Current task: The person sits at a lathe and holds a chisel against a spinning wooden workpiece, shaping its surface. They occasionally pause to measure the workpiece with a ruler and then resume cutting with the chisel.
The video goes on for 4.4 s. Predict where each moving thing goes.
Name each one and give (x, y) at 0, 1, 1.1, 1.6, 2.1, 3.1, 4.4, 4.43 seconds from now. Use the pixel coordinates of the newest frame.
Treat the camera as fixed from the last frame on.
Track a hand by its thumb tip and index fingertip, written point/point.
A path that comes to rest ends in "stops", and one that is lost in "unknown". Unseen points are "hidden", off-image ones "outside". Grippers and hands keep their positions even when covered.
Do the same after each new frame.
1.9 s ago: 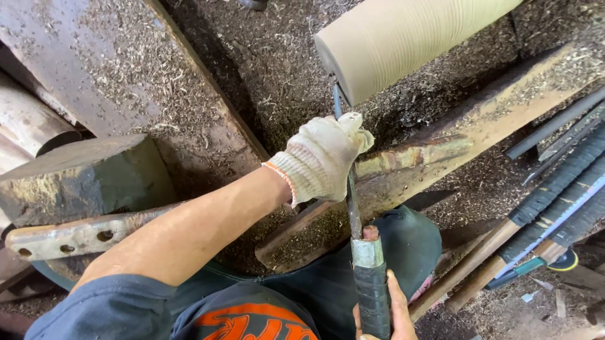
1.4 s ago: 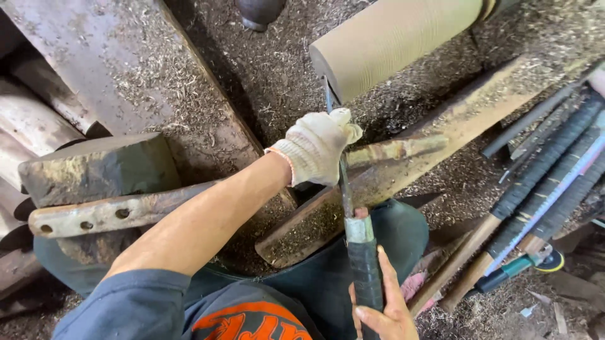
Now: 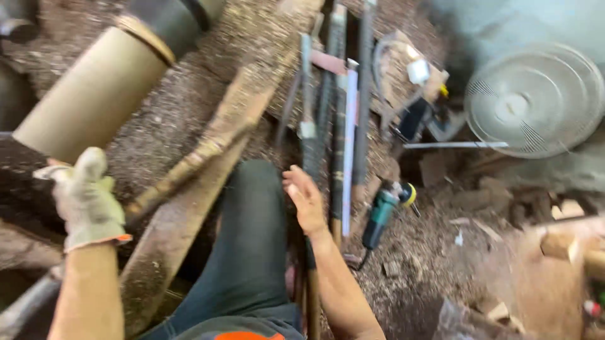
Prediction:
flexible measuring ruler: (350, 151) (119, 220) (108, 230) (125, 191) (132, 186) (115, 161) (155, 27) (154, 28)
left hand: (100, 152)/(58, 149) (158, 240)/(164, 224) (108, 233)/(103, 230) (87, 198)/(66, 192) (70, 195)/(66, 200) (46, 177)/(18, 172) (163, 112)/(173, 108) (162, 113)/(172, 108)
right hand: (291, 188)/(293, 169) (294, 208)/(289, 203) (278, 175)/(275, 177) (180, 75)/(181, 61) (176, 74)/(178, 60) (159, 141)/(143, 136) (96, 21)/(116, 27) (97, 20)/(116, 26)

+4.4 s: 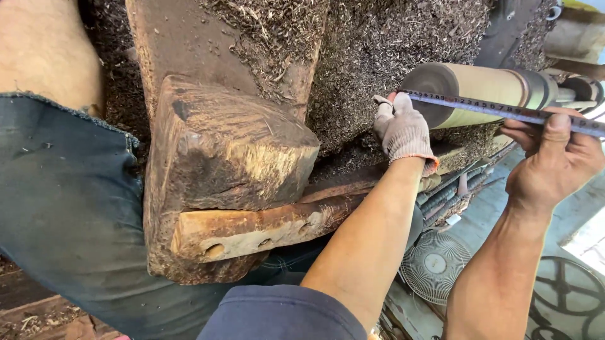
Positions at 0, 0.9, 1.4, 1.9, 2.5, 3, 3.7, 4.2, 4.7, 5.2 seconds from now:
long chisel with black-wrapped handle: (412, 209) (412, 209) (412, 209) (412, 209) (496, 213) (427, 219) (331, 227) (334, 214) (333, 213) (343, 212)
flexible measuring ruler: (510, 112) (410, 223) (384, 251) (412, 218) stops
wooden tool-rest bar with holes: (345, 208) (345, 208) (345, 208) (345, 208) (330, 188) (302, 167) (279, 139) stops
left hand: (400, 93)/(399, 93) (380, 54)/(376, 61) (430, 127)/(455, 53) (419, 117)/(455, 29) (320, 189)/(330, 145) (313, 179)/(318, 138) (347, 155)/(379, 153) (337, 154)/(343, 141) (337, 157)/(339, 142) (340, 150)/(341, 141)

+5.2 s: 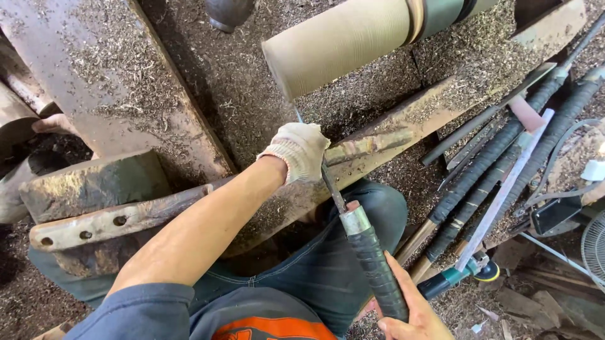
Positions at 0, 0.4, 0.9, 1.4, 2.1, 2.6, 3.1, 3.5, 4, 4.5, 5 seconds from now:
long chisel with black-wrapped handle: (354, 221) (346, 227) (341, 229) (347, 223) (337, 227) (353, 218) (359, 218) (347, 223) (351, 219) (362, 215) (353, 220)
right hand: (379, 327)/(381, 253) (357, 333)/(369, 260) (341, 336)/(361, 265) (372, 329)/(375, 256) (336, 336)/(359, 263) (372, 322)/(379, 252) (383, 323)/(388, 250) (353, 330)/(372, 258) (366, 323)/(377, 253) (389, 313)/(392, 242) (360, 327)/(377, 256)

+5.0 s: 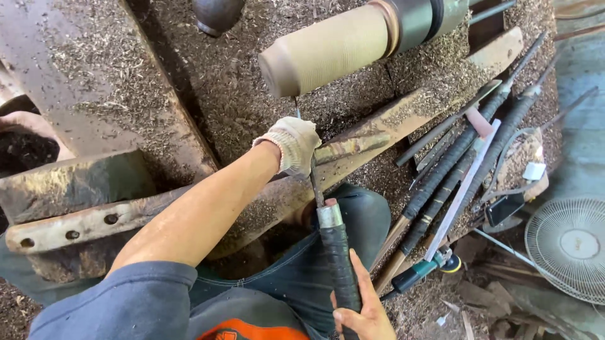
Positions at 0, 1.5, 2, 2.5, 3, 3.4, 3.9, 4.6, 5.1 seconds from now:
long chisel with black-wrapped handle: (329, 216) (329, 212) (330, 209) (336, 202) (344, 250) (323, 235) (323, 230) (328, 222) (327, 222)
wooden tool-rest bar with holes: (203, 191) (203, 191) (203, 191) (203, 191) (188, 184) (187, 173) stops
left hand: (299, 168)/(301, 155) (299, 167)/(299, 151) (293, 165)/(295, 149) (293, 164)/(292, 146) (307, 153)/(301, 147) (296, 168)/(303, 156) (296, 173)/(301, 159) (291, 167)/(290, 156) (290, 169)/(289, 158)
right hand: (334, 318)/(351, 251) (336, 312)/(352, 249) (346, 305)/(357, 243) (361, 294)/(365, 231) (367, 300)/(363, 281) (323, 335)/(339, 284) (321, 326)/(342, 260) (342, 317)/(350, 248) (339, 319)/(348, 249)

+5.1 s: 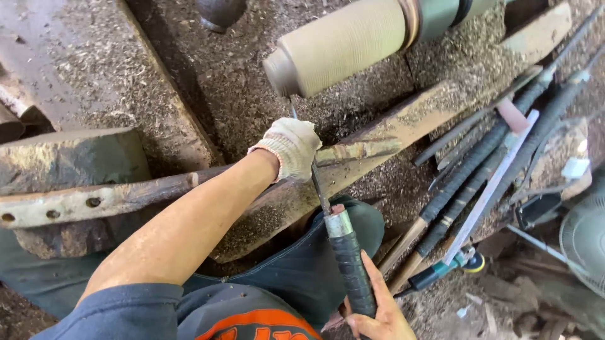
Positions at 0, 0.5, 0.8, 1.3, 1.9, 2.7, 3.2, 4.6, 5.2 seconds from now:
long chisel with black-wrapped handle: (338, 224) (330, 230) (331, 225) (340, 222) (336, 223) (345, 210) (341, 215) (341, 211) (332, 217)
right hand: (350, 323)/(360, 251) (329, 327)/(350, 260) (339, 323)/(353, 255) (360, 318)/(365, 245) (340, 323)/(357, 252) (365, 302)/(370, 233) (357, 310)/(366, 241) (355, 305)/(365, 235) (339, 310)/(355, 244)

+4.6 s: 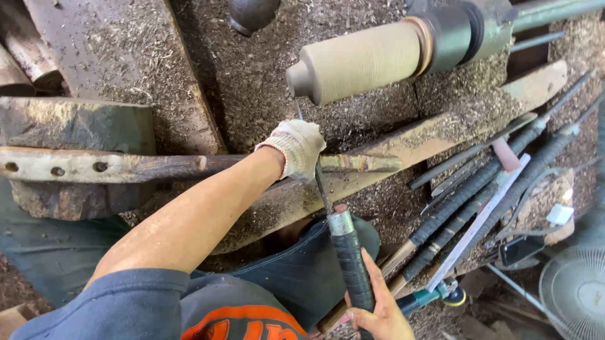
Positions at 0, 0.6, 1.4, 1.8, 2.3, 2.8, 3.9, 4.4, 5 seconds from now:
right hand: (348, 318)/(362, 249) (331, 322)/(350, 257) (359, 309)/(368, 242) (337, 318)/(356, 252) (341, 312)/(358, 247) (355, 309)/(368, 241) (348, 313)/(364, 248) (356, 311)/(369, 244) (342, 314)/(361, 249)

